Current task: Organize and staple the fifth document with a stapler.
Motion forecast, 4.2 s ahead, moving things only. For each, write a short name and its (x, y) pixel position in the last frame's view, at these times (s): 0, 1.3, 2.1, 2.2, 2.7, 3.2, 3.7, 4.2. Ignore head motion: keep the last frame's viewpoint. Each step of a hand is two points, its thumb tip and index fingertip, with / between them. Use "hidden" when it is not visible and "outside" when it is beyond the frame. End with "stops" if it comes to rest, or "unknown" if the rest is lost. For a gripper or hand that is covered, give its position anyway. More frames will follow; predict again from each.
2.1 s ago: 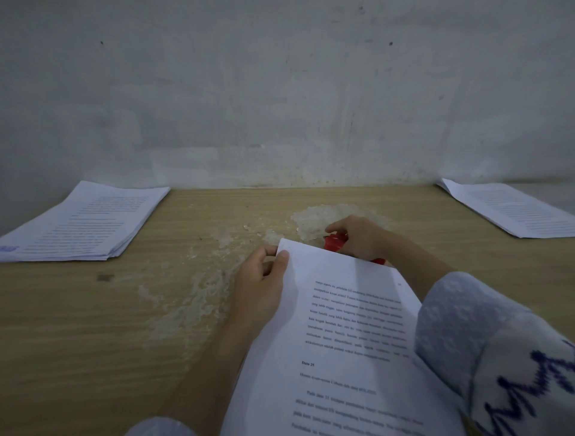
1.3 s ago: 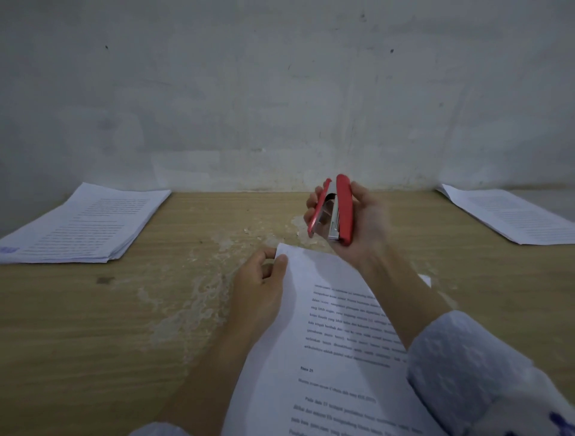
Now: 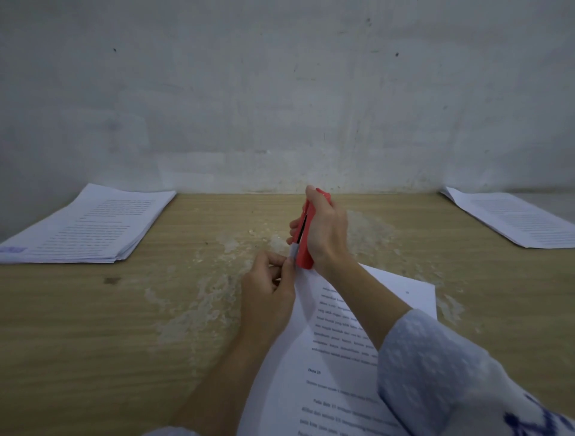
red stapler: (308, 229) (316, 225) (340, 245) (340, 243) (370, 245) stops
printed document with blue LUNAS stamp: (343, 364) (347, 364) (333, 358) (333, 357) (336, 358) (319, 342) stops
left hand: (290, 255)/(292, 266) (288, 256)/(293, 261) (273, 259)/(284, 259) (274, 260)/(283, 260) (285, 258)/(293, 252) (271, 252)/(279, 251) (289, 257)/(286, 252) (293, 256)/(286, 247)
right hand: (308, 185)/(302, 203) (309, 185)/(307, 200) (327, 251)/(327, 236) (326, 248)/(327, 227) (299, 245)/(294, 244) (306, 246)/(307, 244) (294, 251)/(300, 258) (296, 247)/(296, 251)

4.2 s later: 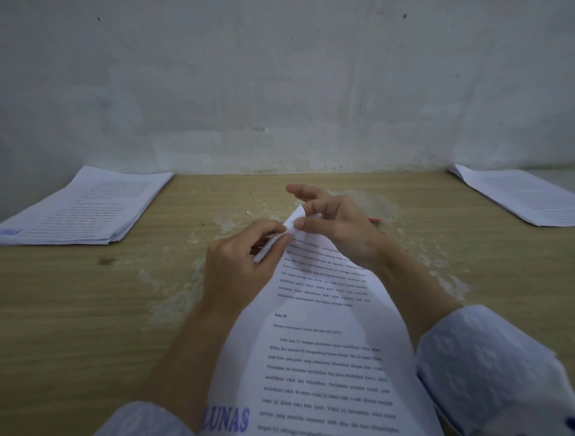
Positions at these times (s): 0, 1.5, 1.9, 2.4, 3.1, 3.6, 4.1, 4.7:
printed document with blue LUNAS stamp: (314, 322) (302, 292) (280, 243) (109, 176) (89, 208) (91, 208) (80, 200) (83, 205)
left hand: (288, 235)/(280, 225) (204, 193)/(217, 216) (134, 142)/(151, 164) (14, 171)/(34, 180) (33, 209)/(35, 204) (60, 209)/(40, 195) (56, 190)/(51, 171) (245, 224)/(255, 179)
right hand: (292, 226)/(290, 229) (327, 211)/(354, 166) (348, 183)/(333, 189) (201, 148)/(199, 158) (135, 199)/(143, 200) (129, 197)/(147, 197) (125, 187)/(140, 179) (275, 211)/(270, 188)

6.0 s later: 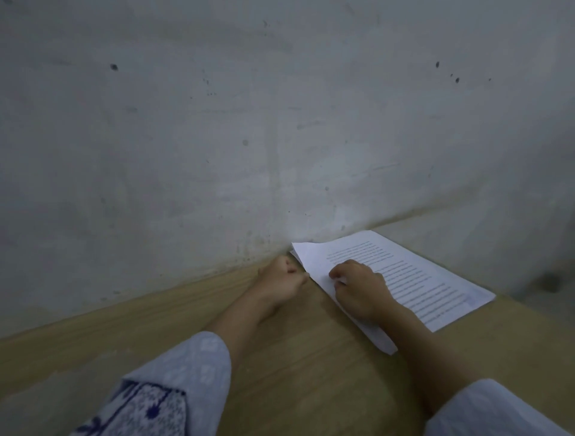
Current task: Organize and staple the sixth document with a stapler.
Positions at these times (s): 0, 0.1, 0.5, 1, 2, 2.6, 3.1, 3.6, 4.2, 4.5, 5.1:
printed white paper document: (395, 280) (393, 283) (382, 291) (223, 287) hidden hidden hidden hidden hidden hidden hidden
left hand: (309, 276)/(303, 269) (317, 269)/(311, 266) (303, 257)/(307, 255) (134, 228)/(149, 214) unknown
right hand: (337, 277)/(329, 272) (340, 277)/(330, 268) (335, 275)/(327, 265) (294, 208)/(324, 182) unknown

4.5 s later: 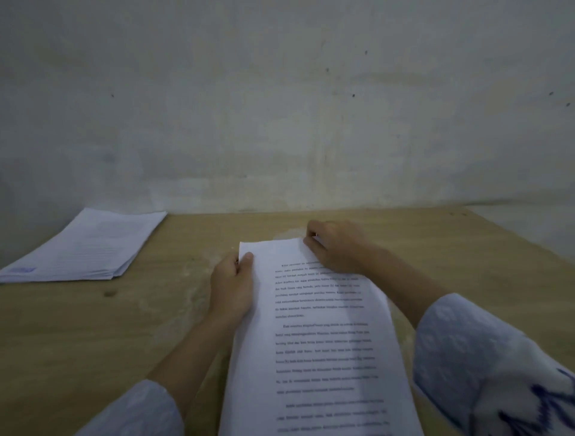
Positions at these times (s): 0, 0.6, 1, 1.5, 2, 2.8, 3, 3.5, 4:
red stapler: (309, 260) (309, 260) (309, 260) (312, 257) (292, 231) (284, 232) (284, 232) (304, 237) (300, 245)
printed white paper document: (316, 337) (307, 345) (310, 340) (307, 329) (303, 330) (301, 324) (302, 328) (305, 334) (300, 327)
left hand: (247, 251)/(247, 271) (282, 286)/(253, 273) (264, 270)/(252, 263) (251, 265)/(259, 270) (256, 262)/(259, 262) (259, 260)/(265, 259) (260, 262)/(265, 261) (258, 267)/(264, 270) (255, 263)/(261, 264)
right hand: (306, 230)/(311, 236) (288, 275)/(306, 259) (294, 272)/(315, 263) (299, 264)/(311, 261) (282, 201)/(282, 214) (285, 202)/(284, 221) (285, 203)/(284, 223) (290, 228)/(298, 227) (291, 245)/(285, 245)

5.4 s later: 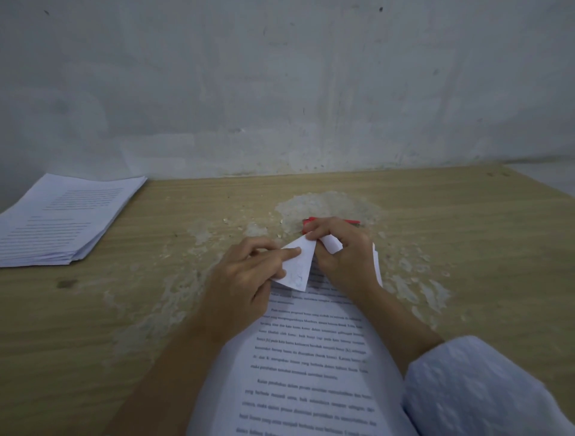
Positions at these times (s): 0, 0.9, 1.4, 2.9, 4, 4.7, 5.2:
red stapler: (331, 222) (331, 222) (331, 222) (315, 227) (270, 240) (269, 237) (271, 231)
printed white paper document: (305, 340) (308, 331) (311, 336) (311, 342) (331, 313) stops
left hand: (266, 262)/(290, 256) (255, 247)/(258, 227) (257, 250)/(262, 237) (256, 266)/(270, 250) (245, 240)/(249, 216) (251, 241)/(253, 215) (251, 242)/(254, 218)
right hand: (314, 237)/(311, 235) (291, 239)/(283, 231) (288, 241)/(279, 234) (311, 238)/(307, 216) (264, 231)/(253, 214) (260, 232)/(256, 224) (266, 236)/(262, 230)

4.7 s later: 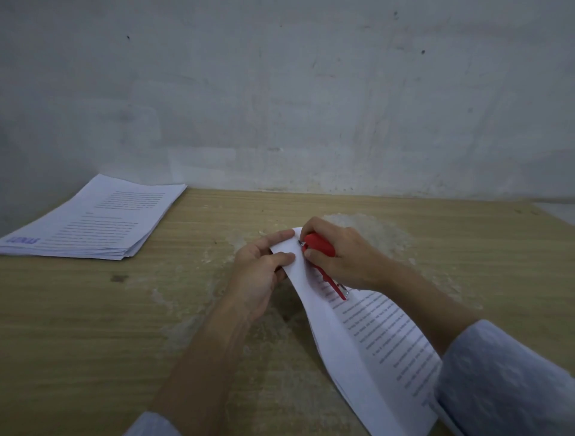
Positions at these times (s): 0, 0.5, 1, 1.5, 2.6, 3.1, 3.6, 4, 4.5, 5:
red stapler: (322, 253) (321, 248) (320, 249) (321, 259) (358, 308) (358, 308) (358, 308) (358, 308) (358, 308) (350, 293)
printed white paper document: (370, 333) (370, 333) (376, 332) (387, 336) (387, 336) (387, 336) (387, 336) (387, 336) (387, 336) (400, 336)
left hand: (293, 255)/(298, 231) (293, 256)/(297, 234) (288, 261)/(292, 240) (303, 253)/(306, 260) (192, 323)/(196, 324) (16, 408)/(16, 405) (0, 414)/(24, 403) outside/(24, 401) (111, 361)/(132, 358) (295, 279)/(271, 266)
right hand: (303, 247)/(300, 240) (307, 252)/(303, 246) (309, 250)/(305, 247) (306, 264)/(305, 259) (206, 320)/(187, 313) (123, 367)/(104, 353) (117, 374)/(107, 354) (123, 369)/(111, 352) (216, 317)/(199, 299) (338, 308)/(334, 268)

